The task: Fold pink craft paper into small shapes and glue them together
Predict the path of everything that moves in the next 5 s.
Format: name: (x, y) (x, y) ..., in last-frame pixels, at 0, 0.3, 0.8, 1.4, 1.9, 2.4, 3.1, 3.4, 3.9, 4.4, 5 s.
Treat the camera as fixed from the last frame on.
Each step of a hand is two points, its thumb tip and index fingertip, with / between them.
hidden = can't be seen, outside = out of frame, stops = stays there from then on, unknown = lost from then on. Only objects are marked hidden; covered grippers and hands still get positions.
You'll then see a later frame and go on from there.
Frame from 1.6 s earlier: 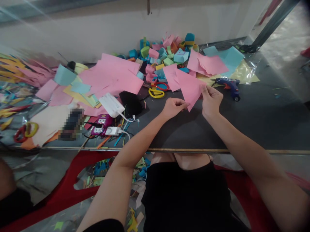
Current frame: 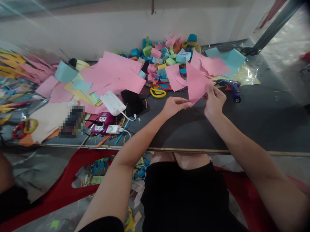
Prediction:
folded pink paper triangle: (196, 84) (192, 87) (188, 91) (190, 93) (186, 91) (185, 92) (180, 98) (191, 85) (180, 86) (184, 97) (184, 96)
left hand: (192, 105)/(189, 104) (192, 102)/(187, 106) (194, 101)/(187, 104) (193, 99)/(186, 106) (188, 95)/(183, 103) (179, 87)/(176, 94) (157, 75)/(157, 80) (175, 83)/(172, 83) (181, 88)/(181, 91) (183, 91)/(177, 99) (182, 95)/(180, 94)
right hand: (209, 82)/(203, 88) (205, 84)/(199, 89) (199, 87)/(194, 90) (200, 86)/(197, 90) (180, 102)/(185, 104) (180, 103)/(184, 104) (179, 109)/(183, 107) (188, 96)/(189, 95) (185, 97)/(187, 90) (186, 96)/(188, 100) (186, 97)/(185, 97)

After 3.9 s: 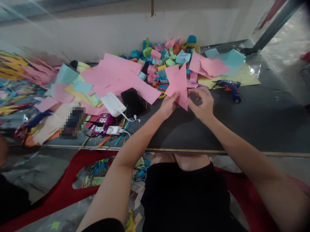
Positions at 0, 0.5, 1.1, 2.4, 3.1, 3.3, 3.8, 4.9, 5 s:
folded pink paper triangle: (180, 87) (183, 97) (184, 96) (185, 94) (194, 89) (193, 89) (193, 90) (197, 91) (197, 91)
left hand: (181, 89)/(181, 92) (182, 92)/(177, 100) (182, 96)/(179, 95) (183, 98)/(183, 95) (185, 100)/(183, 92) stops
right hand: (185, 98)/(186, 91) (186, 96)/(188, 101) (186, 98)/(185, 97) (183, 101)/(187, 92) (188, 94)/(191, 94) stops

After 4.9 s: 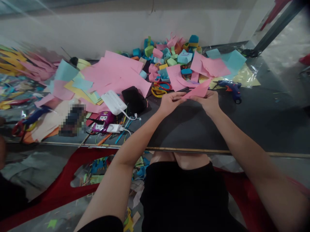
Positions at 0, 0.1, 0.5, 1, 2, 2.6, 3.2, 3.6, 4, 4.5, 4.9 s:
folded pink paper triangle: (198, 91) (198, 91) (199, 91) (200, 91) (195, 94) (194, 97) (195, 96) (196, 95) (197, 95) (197, 94) (194, 96)
left hand: (187, 100)/(186, 94) (186, 100)/(185, 93) (186, 100)/(187, 94) (187, 102)/(188, 94) (188, 100)/(187, 102) (187, 100)/(186, 104) (188, 104)/(189, 99) (188, 104)/(190, 98) (188, 104)/(190, 97) (189, 100)/(189, 101) (185, 99)/(186, 103)
right hand: (189, 97)/(193, 93) (188, 97)/(193, 93) (188, 96)/(193, 93) (188, 97)/(193, 93) (187, 98)/(189, 96) (192, 93)/(195, 95) (193, 90)/(196, 89) (195, 89)/(197, 89) (196, 88)/(198, 88) (197, 87)/(198, 89) (193, 89)/(195, 93)

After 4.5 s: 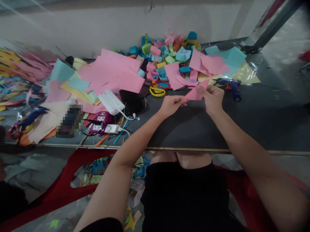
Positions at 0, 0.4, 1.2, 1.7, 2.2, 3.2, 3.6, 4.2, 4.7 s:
folded pink paper triangle: (196, 93) (193, 95) (190, 99) (190, 101) (191, 103) (187, 95) (187, 94) (188, 89) (187, 89)
left hand: (188, 99)/(188, 99) (184, 97)/(185, 102) (190, 100)/(182, 109) (190, 102)/(183, 112) (190, 104)/(183, 114) (187, 98)/(183, 107) (188, 96)/(182, 106) (185, 97)/(183, 103) (182, 98)/(180, 104)
right hand: (196, 85)/(197, 87) (192, 88)/(194, 91) (190, 90)/(191, 93) (191, 88)/(192, 92) (193, 87)/(194, 93) (183, 96)/(191, 105) (185, 94)/(194, 107) (191, 93)/(193, 103) (187, 93)/(190, 105)

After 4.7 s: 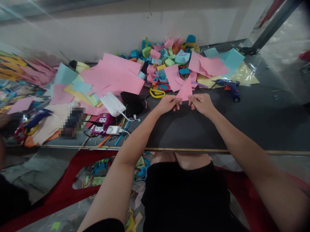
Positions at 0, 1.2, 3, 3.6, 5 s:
folded pink paper triangle: (186, 91) (186, 93) (186, 92) (182, 98) (186, 97)
left hand: (181, 99)/(180, 105) (184, 101)/(181, 105) (191, 98)/(189, 104) (184, 94)/(182, 103) (184, 98)/(182, 99)
right hand: (186, 94)/(190, 106) (183, 97)/(185, 106) (190, 91)/(192, 98) (187, 99)/(186, 101) (193, 99)/(192, 97)

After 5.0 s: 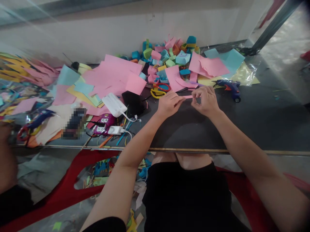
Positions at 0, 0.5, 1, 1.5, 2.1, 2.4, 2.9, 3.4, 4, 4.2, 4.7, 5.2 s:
folded pink paper triangle: (187, 97) (187, 95) (191, 95) (190, 100) (190, 93) (190, 97) (191, 99) (191, 99) (189, 98) (189, 98) (182, 91) (184, 95)
left hand: (184, 99)/(183, 99) (182, 96)/(181, 97) (182, 96)/(182, 97) (185, 105)/(186, 102) (183, 96)/(183, 95) (184, 99)/(185, 98) (184, 101)/(187, 100) (184, 102)/(187, 100) (183, 100)/(186, 98) (181, 100)/(185, 98) (173, 94)/(177, 91) (184, 102)/(186, 100)
right hand: (193, 99)/(192, 97) (199, 95)/(199, 93) (207, 89)/(207, 84) (190, 98)/(190, 96) (192, 97)/(199, 88) (190, 100)/(190, 96) (188, 102)/(189, 98) (190, 102)/(190, 99) (193, 101)/(192, 96) (194, 101)/(194, 97) (201, 95)/(202, 91) (188, 94)/(190, 90)

